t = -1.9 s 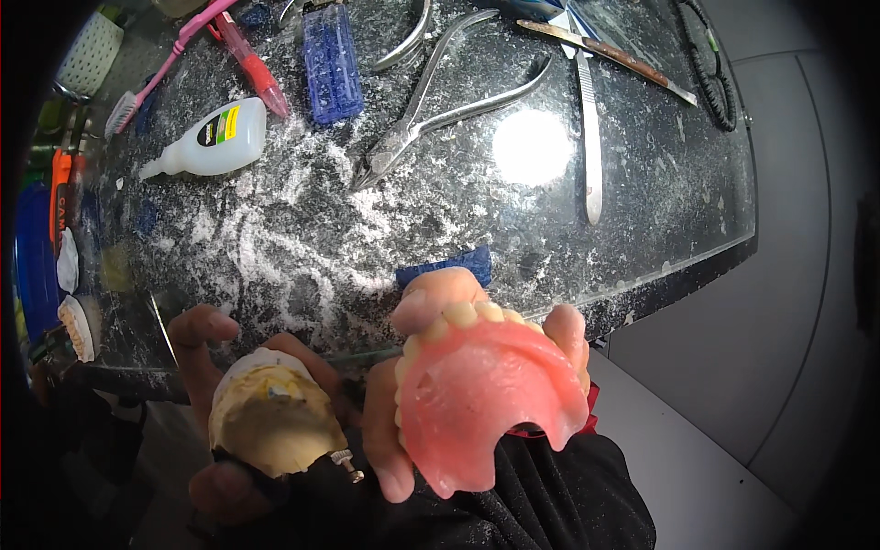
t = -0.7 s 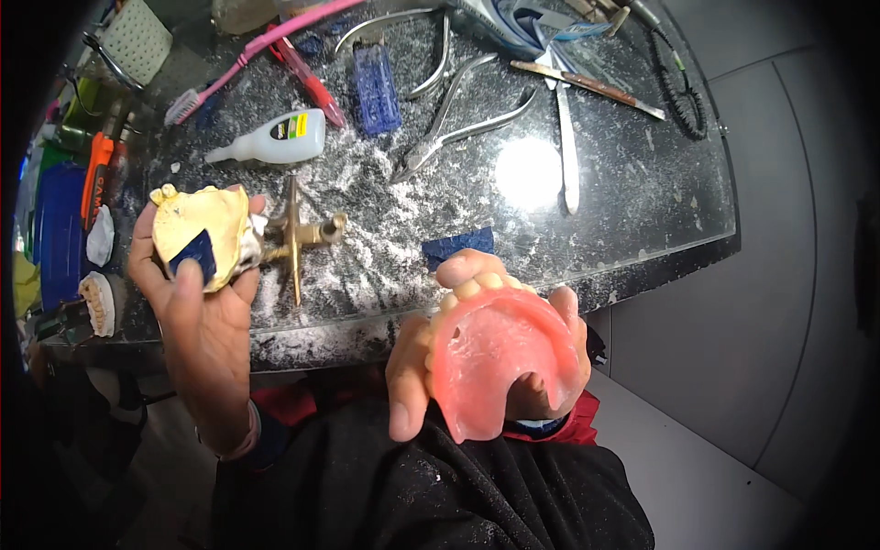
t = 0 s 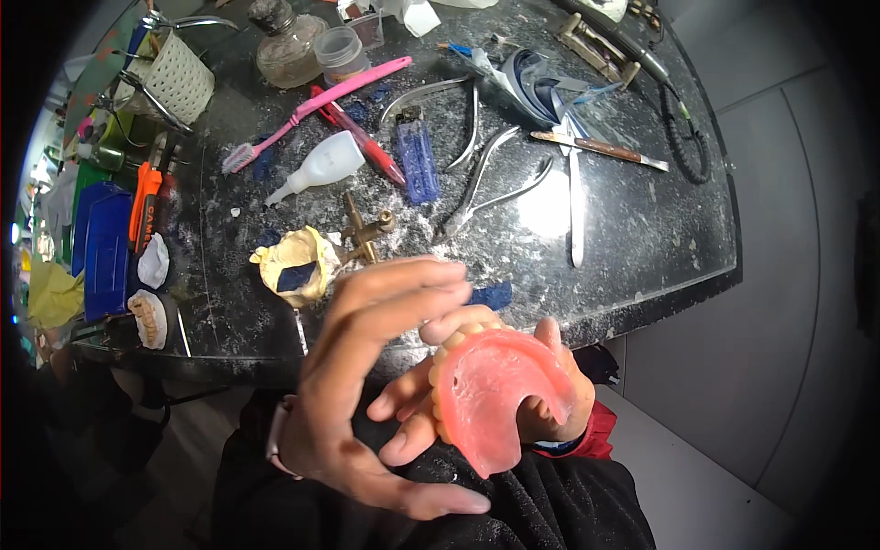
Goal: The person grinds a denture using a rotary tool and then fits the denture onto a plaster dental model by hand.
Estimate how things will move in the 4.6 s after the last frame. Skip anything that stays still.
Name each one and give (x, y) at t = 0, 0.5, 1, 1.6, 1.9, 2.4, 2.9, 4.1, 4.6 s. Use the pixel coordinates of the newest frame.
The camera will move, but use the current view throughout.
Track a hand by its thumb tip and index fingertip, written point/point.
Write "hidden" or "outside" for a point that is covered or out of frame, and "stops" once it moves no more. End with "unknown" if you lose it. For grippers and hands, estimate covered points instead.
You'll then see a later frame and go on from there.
pink upper denture: (495, 389) (485, 383) (309, 311) (147, 390) (192, 290) (288, 205) (445, 177) (451, 203) (441, 205)
grey rotary tool handpiece: (615, 33) (615, 33) (615, 33) (615, 33) (615, 33) (615, 33) outside (534, 116) (527, 115)
left hand: (482, 499)/(447, 292) (490, 489)/(474, 289) (278, 393)/(284, 209) (168, 487)/(147, 279) (155, 398)/(236, 185) (175, 329)/(259, 130) (406, 320)/(410, 116) (502, 376)/(420, 141) (485, 389)/(415, 144)
right hand: (565, 307)/(411, 317) (524, 296)/(416, 340) (476, 353)/(377, 354) (509, 515)/(447, 532) (524, 463)/(467, 481) (685, 215)/(680, 184) (618, 31)/outside (492, 243)/(607, 175) (479, 236)/(597, 171)

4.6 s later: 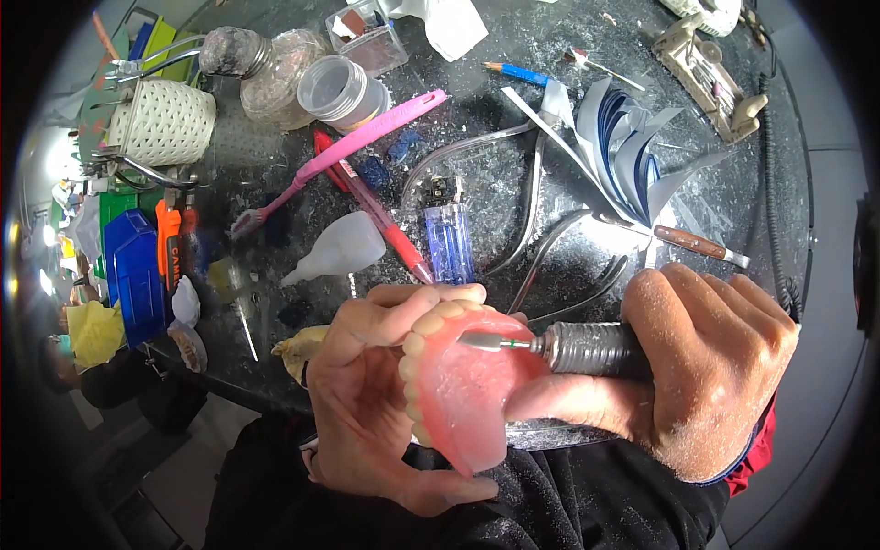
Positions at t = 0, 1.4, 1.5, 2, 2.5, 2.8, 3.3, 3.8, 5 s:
pink upper denture: (465, 378) (464, 373) (457, 372) (469, 373) (449, 379) (461, 368) (457, 373) (450, 375) (432, 389)
grey rotary tool handpiece: (591, 348) (594, 345) (592, 341) (605, 346) (609, 347) (607, 340) (608, 348) (615, 345) (674, 369)
left hand: (470, 540)/(439, 289) (497, 488)/(422, 309) (494, 482)/(417, 301) (505, 475)/(419, 306) (498, 463)/(389, 344) (504, 462)/(402, 327) (507, 464)/(397, 323) (512, 461)/(392, 321) (502, 447)/(327, 351)
right hand: (504, 407)/(665, 358) (521, 386)/(673, 360) (522, 381)/(676, 359) (531, 379)/(677, 361) (528, 377)/(690, 358) (523, 375)/(677, 358) (525, 380)/(677, 364) (532, 375)/(681, 364) (567, 397)/(710, 331)

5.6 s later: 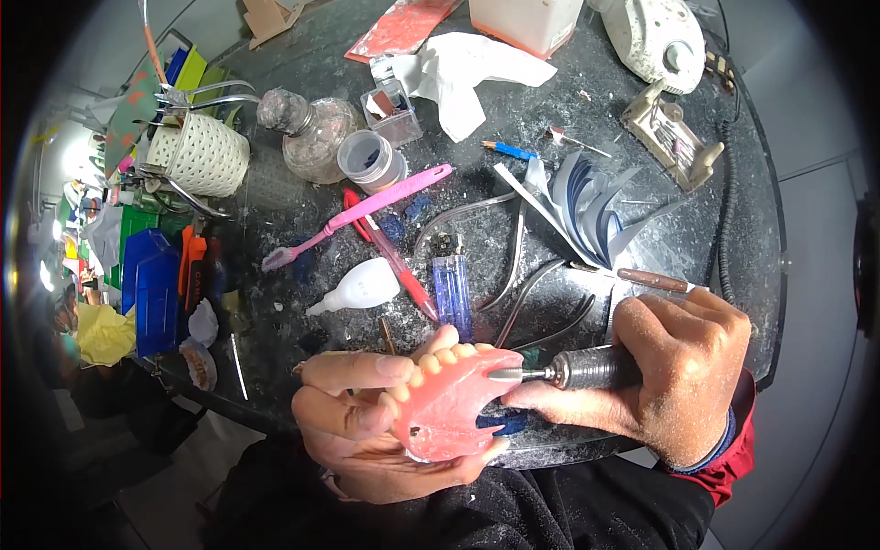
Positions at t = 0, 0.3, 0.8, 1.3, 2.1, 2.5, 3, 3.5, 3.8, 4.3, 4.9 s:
pink upper denture: (445, 399) (456, 396) (461, 397) (468, 392) (447, 393) (512, 400) (522, 401) (514, 394) (505, 423) (508, 422) (526, 410)
grey rotary tool handpiece: (591, 368) (574, 372) (569, 379) (562, 386) (632, 303) (636, 359) (640, 367) (656, 385) (622, 418) (642, 404) (616, 428)
left hand: (501, 440)/(388, 403) (495, 430)/(408, 392) (497, 431)/(419, 399) (505, 435)/(426, 405) (490, 482)/(398, 352) (509, 444)/(462, 407) (498, 444)/(479, 394) (484, 435)/(455, 398) (511, 455)/(495, 394) (491, 446)/(489, 373) (533, 479)/(524, 485)
right hand: (536, 401)/(647, 363) (520, 394)/(634, 368) (522, 397)/(631, 370) (517, 403)/(632, 368) (561, 360)/(638, 295) (545, 437)/(560, 369) (559, 412)/(562, 371) (551, 429)/(560, 385) (545, 438)/(539, 395) (538, 447)/(546, 387) (521, 496)/(610, 410)

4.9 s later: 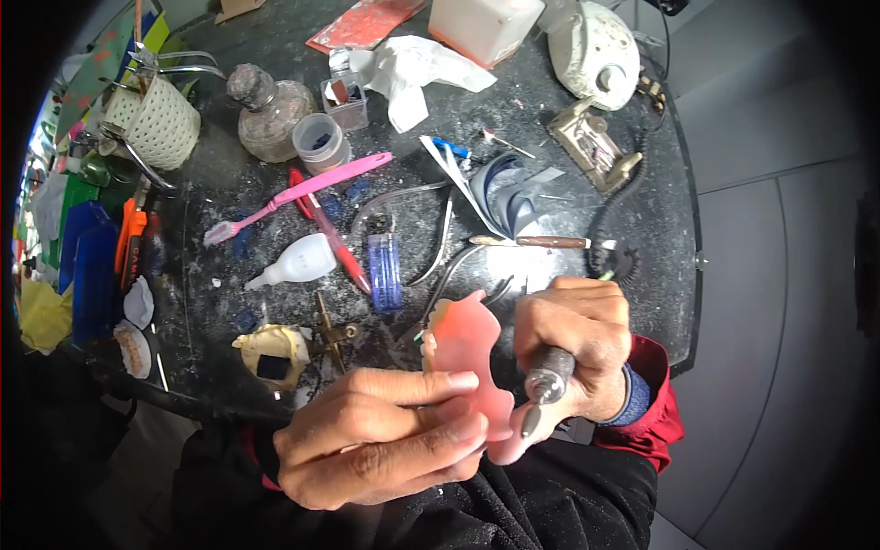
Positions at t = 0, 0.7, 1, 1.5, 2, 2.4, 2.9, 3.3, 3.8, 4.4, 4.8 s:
pink upper denture: (467, 357) (473, 359) (468, 361) (441, 340) (460, 377) (422, 372) (448, 373) (437, 360) (433, 351) (445, 347) (448, 341)
grey rotary tool handpiece: (549, 378) (543, 381) (550, 381) (591, 371) (641, 388) (574, 361) (554, 364) (557, 364) (612, 357) (601, 364) (611, 367)
left hand: (479, 430)/(478, 417) (484, 440)/(490, 423) (481, 440)/(491, 427) (458, 406)/(484, 404) (489, 452)/(365, 249) (448, 512)/(413, 253) (389, 418)/(429, 304) (369, 398)/(437, 276) (381, 437)/(439, 255) (418, 435)/(440, 250) (445, 404)/(433, 279)
right hand: (470, 449)/(541, 363) (470, 442)/(531, 369) (476, 446)/(540, 364) (489, 440)/(528, 353) (539, 408)/(531, 385) (489, 431)/(553, 356) (482, 428)/(558, 343) (488, 430)/(558, 345) (499, 367)/(531, 301) (496, 334)/(519, 301) (498, 351)/(529, 312)

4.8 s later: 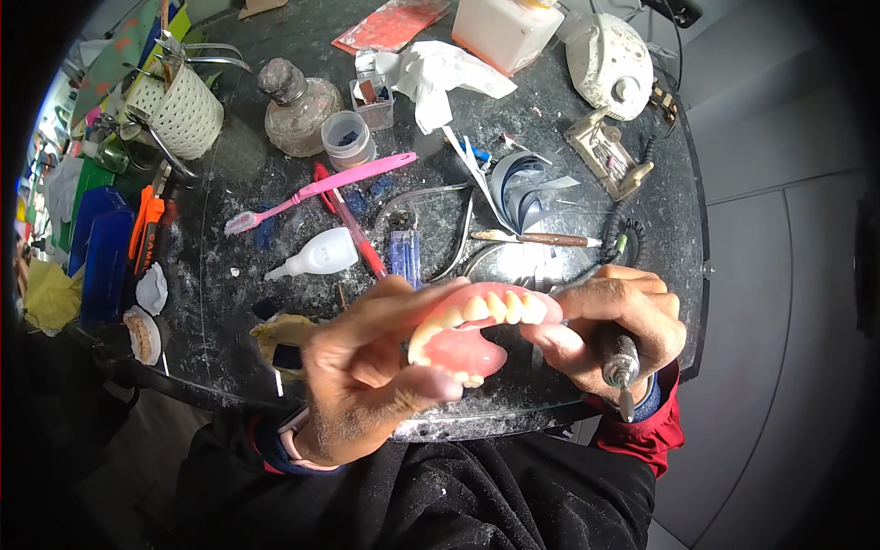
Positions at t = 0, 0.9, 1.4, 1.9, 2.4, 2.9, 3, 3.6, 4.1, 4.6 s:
pink upper denture: (470, 330) (510, 389) (513, 397) (514, 404) (518, 408) (481, 344) (477, 340) (526, 287) (515, 281) (564, 305)
yellow plaster dental model with brass hinge: (282, 346) (282, 346) (282, 346) (282, 346) (282, 346) (282, 346) (282, 346) (292, 353) (290, 324) (445, 288)
grey rotary tool handpiece: (620, 360) (541, 349) (534, 360) (535, 364) (538, 365) (624, 257) (630, 296) (611, 273) (592, 266) (652, 300)
left hand: (467, 388)/(459, 272) (476, 409)/(483, 331) (478, 416)/(494, 339) (475, 413)/(492, 340) (479, 411)/(501, 343) (467, 390)/(458, 311) (470, 388)/(465, 313) (328, 376)/(266, 310) (330, 355)/(270, 296) (441, 381)/(439, 215)
right hand: (515, 342)/(546, 306) (496, 405)/(530, 346) (492, 425)/(518, 345) (494, 431)/(520, 348) (498, 425)/(528, 352) (545, 304)/(583, 270) (535, 344)/(558, 274) (543, 278)/(542, 247) (537, 269)/(535, 250) (570, 286)/(577, 257)

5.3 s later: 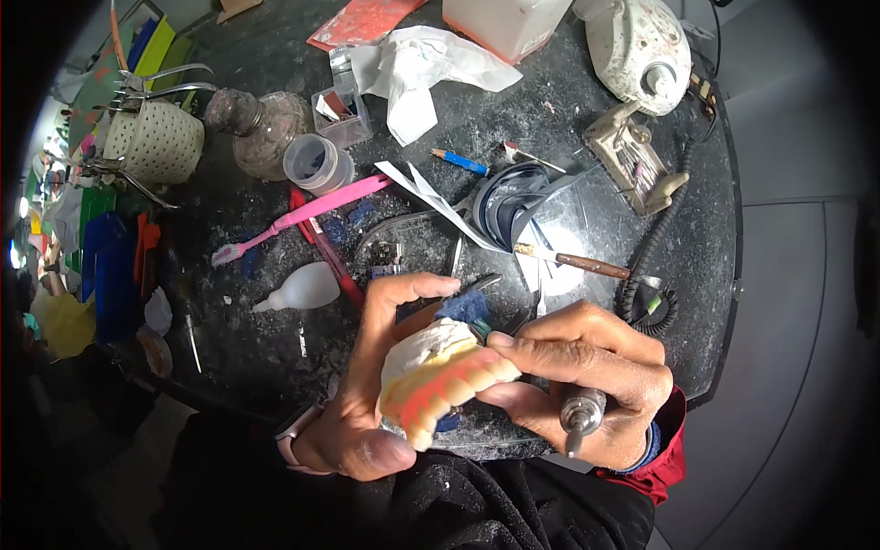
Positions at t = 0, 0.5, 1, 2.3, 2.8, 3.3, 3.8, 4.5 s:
pink upper denture: (454, 390) (433, 397) (442, 399) (490, 467) (465, 405) (446, 343) (425, 328) (417, 327)
yellow plaster dental model with brass hinge: (426, 360) (426, 370) (435, 372) (447, 449) (458, 403) (435, 404) (418, 380) (413, 385)
grey rotary tool handpiece: (582, 410) (577, 406) (564, 383) (568, 474) (586, 413) (557, 358) (537, 331) (590, 354)
left hand: (388, 445)/(451, 285) (360, 435)/(463, 362) (362, 419)/(477, 401) (481, 456)/(458, 376) (444, 454)/(489, 368) (413, 382)/(496, 378) (418, 341)/(457, 364) (402, 374)/(465, 347)
right hand: (487, 390)/(494, 337) (471, 454)/(484, 350) (493, 452)/(454, 336) (499, 501)/(452, 411) (511, 493)/(468, 350) (482, 400)/(463, 338) (460, 359)/(470, 290) (497, 369)/(505, 306)

